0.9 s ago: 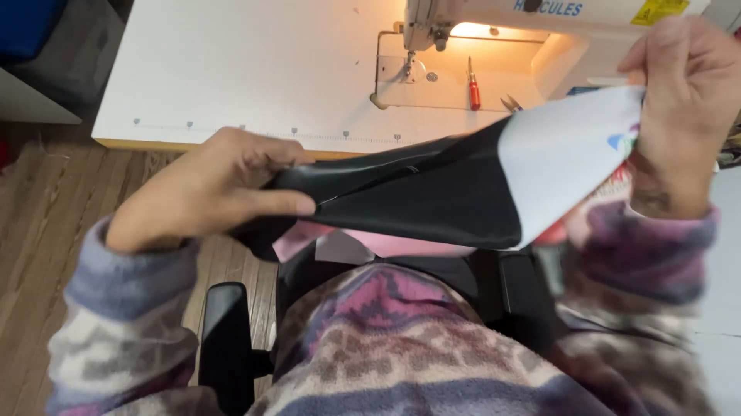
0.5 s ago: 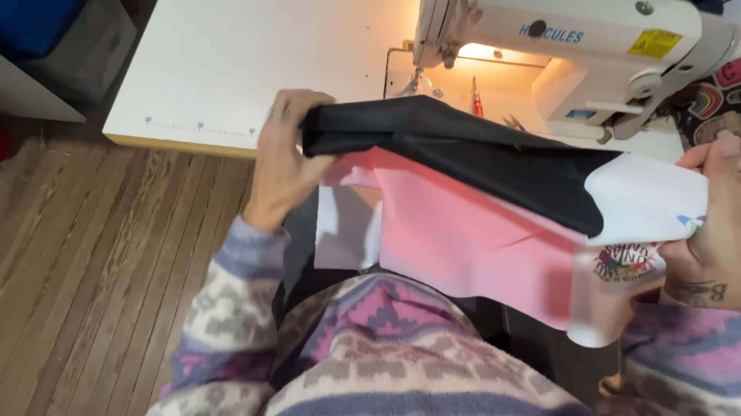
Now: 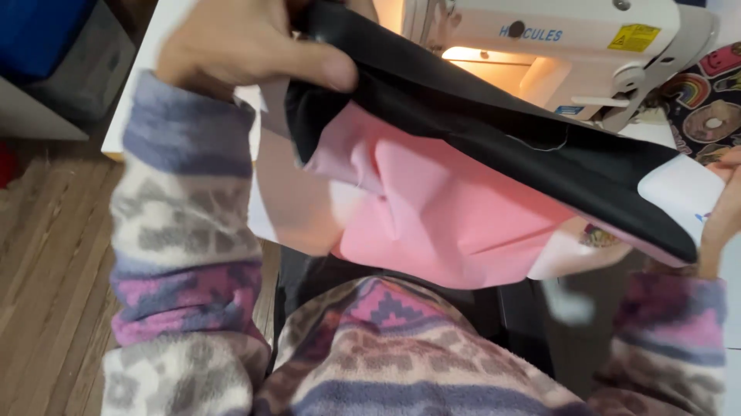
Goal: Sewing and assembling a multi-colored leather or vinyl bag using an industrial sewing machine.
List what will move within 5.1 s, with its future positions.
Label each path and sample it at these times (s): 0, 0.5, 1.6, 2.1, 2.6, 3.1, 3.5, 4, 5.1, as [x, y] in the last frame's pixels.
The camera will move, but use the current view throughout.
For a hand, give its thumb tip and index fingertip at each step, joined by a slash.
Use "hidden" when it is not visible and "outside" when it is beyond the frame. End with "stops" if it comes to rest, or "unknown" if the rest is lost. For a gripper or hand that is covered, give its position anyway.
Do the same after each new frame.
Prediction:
black, pink and white vinyl bag piece: [475, 162] [488, 311] [383, 252] [414, 241] [372, 187] [238, 219] [330, 230] [439, 254] [435, 262]
left hand: [349, 86]/[357, 46] [449, 296]/[460, 276] [431, 86]/[361, 98] [421, 56]/[385, 81] outside/[219, 30] outside [506, 43]/[448, 67] [388, 222]/[390, 186] [442, 197]/[440, 197]
right hand: [710, 166]/[690, 171] [543, 252]/[519, 227] [264, 179]/[247, 160] [330, 195]/[317, 176] [443, 232]/[432, 207] [526, 184]/[512, 153] [531, 181]/[481, 12] [565, 255]/[564, 239] [417, 90]/[410, 99]

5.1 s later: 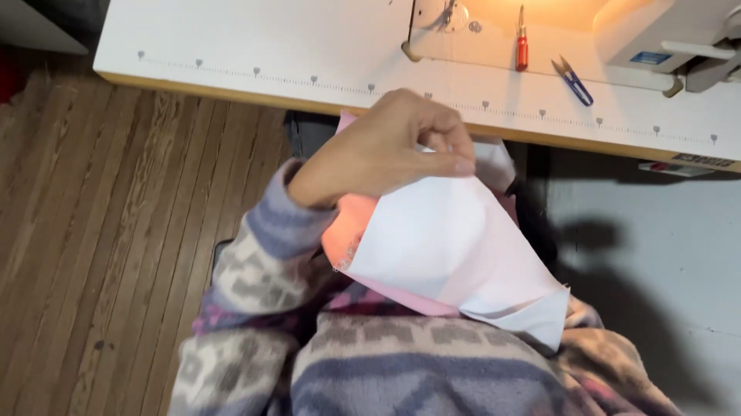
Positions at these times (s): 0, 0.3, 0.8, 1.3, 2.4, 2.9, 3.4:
black, pink and white vinyl bag piece: [446, 243] [453, 219] [427, 246] [457, 225] [445, 207] [441, 199] [443, 187]
left hand: [466, 175]/[462, 173] [342, 229]/[353, 214] [341, 223]/[339, 238] [351, 233]/[353, 229] [368, 247]/[369, 240] [346, 233]/[344, 221] [339, 255]/[337, 248]
right hand: [449, 22]/[438, 34] [372, 117]/[367, 113] [512, 237]/[457, 226] [495, 231]/[501, 225] [375, 222]/[373, 220] [362, 241]/[368, 224] [366, 246]/[363, 225]

